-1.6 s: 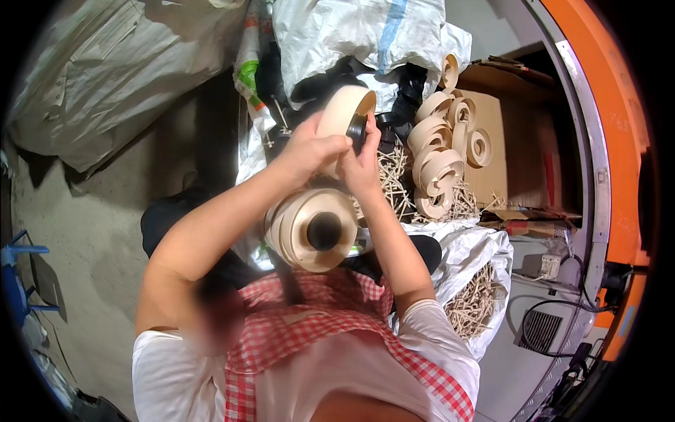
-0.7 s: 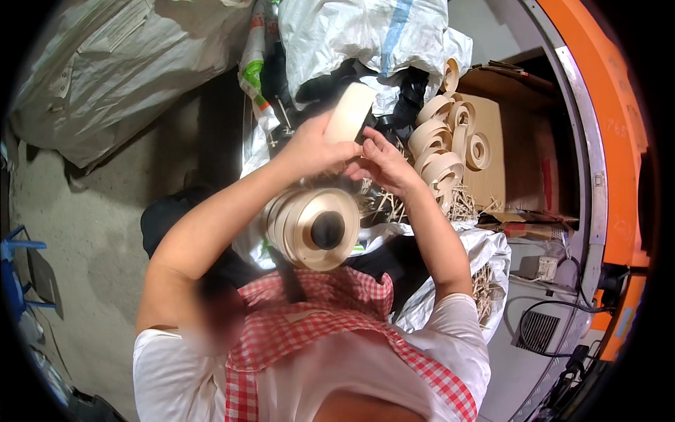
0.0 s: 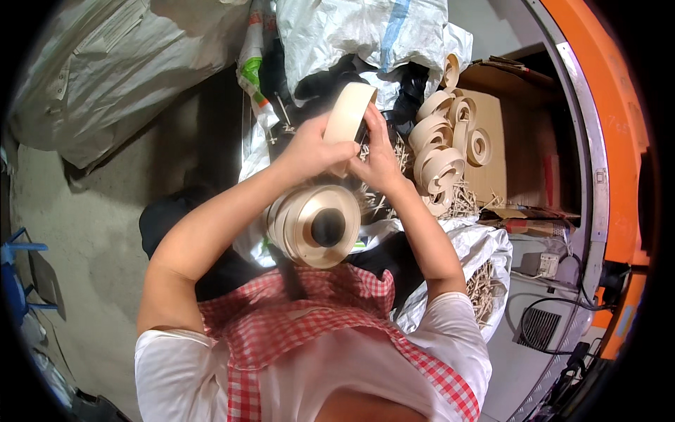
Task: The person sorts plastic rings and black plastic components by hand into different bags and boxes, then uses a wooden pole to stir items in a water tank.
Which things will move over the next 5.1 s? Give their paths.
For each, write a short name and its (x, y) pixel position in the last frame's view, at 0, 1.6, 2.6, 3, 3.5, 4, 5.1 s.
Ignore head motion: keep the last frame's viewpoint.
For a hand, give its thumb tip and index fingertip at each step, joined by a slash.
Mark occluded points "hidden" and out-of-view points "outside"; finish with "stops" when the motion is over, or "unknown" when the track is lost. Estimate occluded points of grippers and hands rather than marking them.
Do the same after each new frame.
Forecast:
stack of beige plastic rings: (315, 226) (338, 223) hidden hidden hidden hidden hidden
beige plastic ring: (443, 169) (443, 169) (443, 169) (441, 166) (382, 133) (330, 122) (350, 159)
left hand: (355, 145)/(355, 125) (325, 197)/(315, 193) (207, 7)/outside (326, 181)/(331, 156) (361, 112)/(365, 111) (350, 129)/(343, 113) (358, 168)/(360, 145)
right hand: (346, 153)/(366, 108) (369, 236)/(390, 203) (368, 139)/(370, 106) (419, 174)/(440, 168) (432, 145)/(404, 124) (359, 163)/(375, 149) (359, 165)/(359, 159)

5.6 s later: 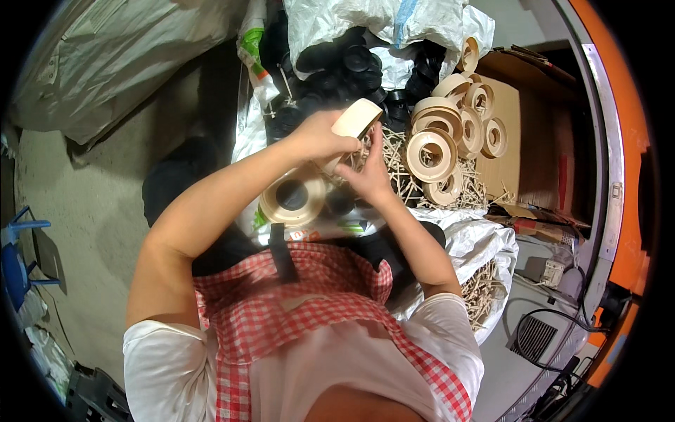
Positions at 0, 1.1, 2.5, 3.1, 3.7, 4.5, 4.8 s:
beige plastic ring: (352, 129) (295, 193) (295, 193) hidden hidden hidden hidden
beige plastic ring: (430, 154) (320, 95) (345, 110) (296, 200) stops
beige plastic ring: (437, 116) (437, 116) (437, 116) (407, 106) (327, 89) (356, 116) (354, 115)
black plastic cap: (366, 137) (295, 193) (295, 193) hidden hidden hidden hidden
black plastic cap: hidden (353, 121) hidden (295, 199) stops
black plastic cap: hidden hidden hidden hidden (392, 98) (376, 118) (351, 145)
left hand: (359, 146)/(359, 129) (338, 92)/(330, 81) (352, 134)/(346, 98) (354, 129)/(336, 101) (345, 103)/(332, 83) (372, 137)/(372, 118) (365, 137)/(362, 113)
right hand: (353, 150)/(364, 125) (350, 134)/(364, 118) (353, 139)/(360, 135) (387, 120)/(400, 116) (389, 107)/(408, 101) (349, 148)/(382, 105) (361, 129)/(373, 122)

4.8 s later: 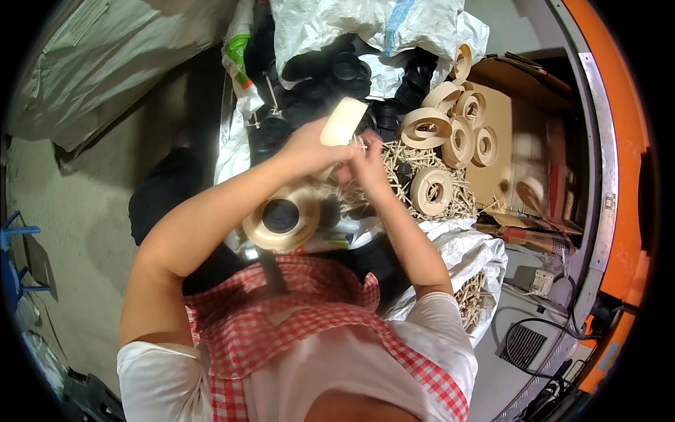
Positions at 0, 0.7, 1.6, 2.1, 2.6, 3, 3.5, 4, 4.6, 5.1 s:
beige plastic ring: (342, 129) (286, 219) (286, 219) (286, 219) (286, 219) (286, 219) hidden hidden hidden hidden
beige plastic ring: (426, 128) (374, 96) (328, 144) (328, 152) (343, 119) (341, 148) (287, 220) stops
beige plastic ring: (431, 191) (431, 191) (431, 191) (431, 191) (431, 191) (431, 191) (426, 144) (311, 73) (342, 95) (345, 104)
black plastic cap: (337, 163) (285, 221) (285, 221) (285, 221) (285, 221) (285, 221) hidden hidden hidden hidden
black plastic cap: hidden hidden (345, 150) (341, 155) (344, 152) (347, 149) (286, 223) stops
left hand: (352, 153)/(350, 126) (325, 134)/(303, 101) (348, 125)/(350, 124) (351, 132)/(350, 130) (353, 145)/(350, 122) (337, 122)/(340, 101) (348, 140)/(330, 114) (324, 67)/(309, 52) (355, 121)/(354, 93) (359, 127)/(356, 102)
right hand: (349, 142)/(362, 134) (349, 118)/(368, 107) (339, 162)/(349, 151) (341, 160)/(349, 128) (352, 141)/(355, 130) (399, 158)/(434, 147) (447, 159)/(446, 146) (336, 101)/(347, 98) (347, 123)/(353, 98) (338, 135)/(371, 95)

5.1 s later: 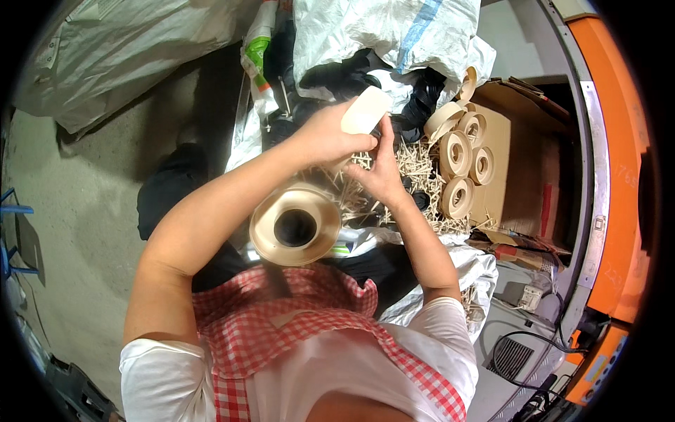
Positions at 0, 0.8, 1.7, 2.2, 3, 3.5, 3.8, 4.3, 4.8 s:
beige plastic ring: (362, 118) (367, 122) (381, 131) (379, 128) (368, 130) (296, 234) stops
beige plastic ring: (457, 198) (457, 198) (457, 198) (457, 198) (457, 198) (459, 201) (390, 105) (348, 72) (367, 97)
black plastic cap: (376, 132) (381, 133) hidden hidden (374, 133) (297, 239) stops
black plastic cap: hidden hidden hidden hidden hidden hidden hidden (348, 130) (376, 111)
left hand: (374, 141)/(371, 118) (377, 145)/(374, 124) (382, 161)/(390, 117) (384, 157)/(387, 114) (360, 106)/(354, 90) (336, 206)/(341, 171) (367, 113)/(362, 105) (361, 97)/(342, 70) (379, 127)/(370, 92)
right hand: (351, 147)/(384, 112) (370, 142)/(377, 125) (351, 156)/(384, 127) (376, 150)/(397, 123) (398, 162)/(412, 153) (438, 196)/(450, 192) (350, 156)/(352, 135) (360, 125)/(361, 122) (370, 119)/(373, 99)

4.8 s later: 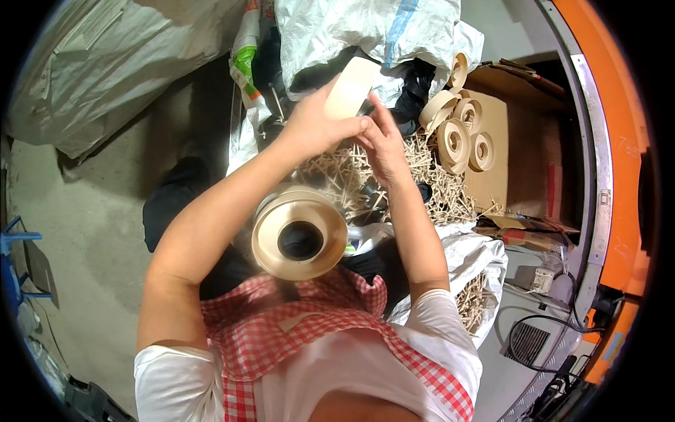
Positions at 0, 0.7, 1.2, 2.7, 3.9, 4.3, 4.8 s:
beige plastic ring: (350, 95) (352, 108) (354, 117) hidden hidden hidden hidden
beige plastic ring: (459, 72) (459, 72) (459, 72) (459, 72) (459, 72) (467, 65) (298, 166)
beige plastic ring: hidden hidden hidden hidden (469, 101) (457, 108) (440, 118)
beige plastic ring: (467, 115) (467, 115) (467, 115) (467, 115) (467, 115) (467, 115) (459, 143)
black plastic cap: (366, 108) (373, 117) (349, 113) hidden hidden hidden hidden
left hand: (369, 123)/(357, 90) (368, 131)/(363, 104) (333, 86)/(331, 72) unknown
right hand: (360, 116)/(362, 97) (360, 131)/(367, 111) (353, 159)/(355, 153) (443, 342)/(504, 263) (454, 118)/(461, 114) (443, 89)/(455, 81) (430, 136)/(432, 129)

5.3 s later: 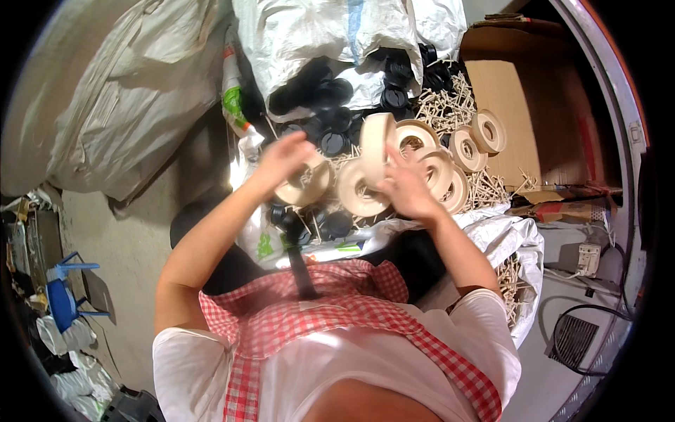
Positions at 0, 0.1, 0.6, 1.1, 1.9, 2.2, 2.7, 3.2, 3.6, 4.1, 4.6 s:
beige plastic ring: (305, 180) (305, 180) (305, 180) (305, 180) (305, 180) (305, 180) (305, 180) (305, 180) (323, 173) (325, 159) (289, 134)
beige plastic ring: (378, 150) (324, 161) (262, 129) (213, 110) (307, 155) (303, 182) (299, 191) (305, 178) (257, 190) (283, 219) (283, 219)
black plastic cap: hidden hidden hidden hidden (332, 152) (325, 184) (318, 195) (288, 192) (265, 190) (281, 219) (281, 219)
black plastic cap: hidden hidden hidden hidden hidden hidden hidden hidden (318, 150) (333, 152) (343, 154)
left hand: (305, 147)/(299, 136) (325, 158)/(328, 152) (276, 135)/(271, 124) (233, 106)/(230, 101) (310, 176)/(308, 147) (311, 182)/(321, 165) (307, 182)/(316, 170) (305, 190)/(308, 169) (255, 174)/(250, 162) (266, 161)/(276, 154) (273, 148)/(267, 127)
right hand: (372, 186)/(369, 177) (341, 201)/(340, 193) (293, 91)/(288, 76) (283, 75)/(286, 64) (326, 152)/(324, 142) (323, 198)/(312, 168) (313, 200)/(305, 182) (320, 185)/(318, 184) (308, 205)/(309, 176) (350, 147)/(317, 140) (354, 147)/(353, 136)

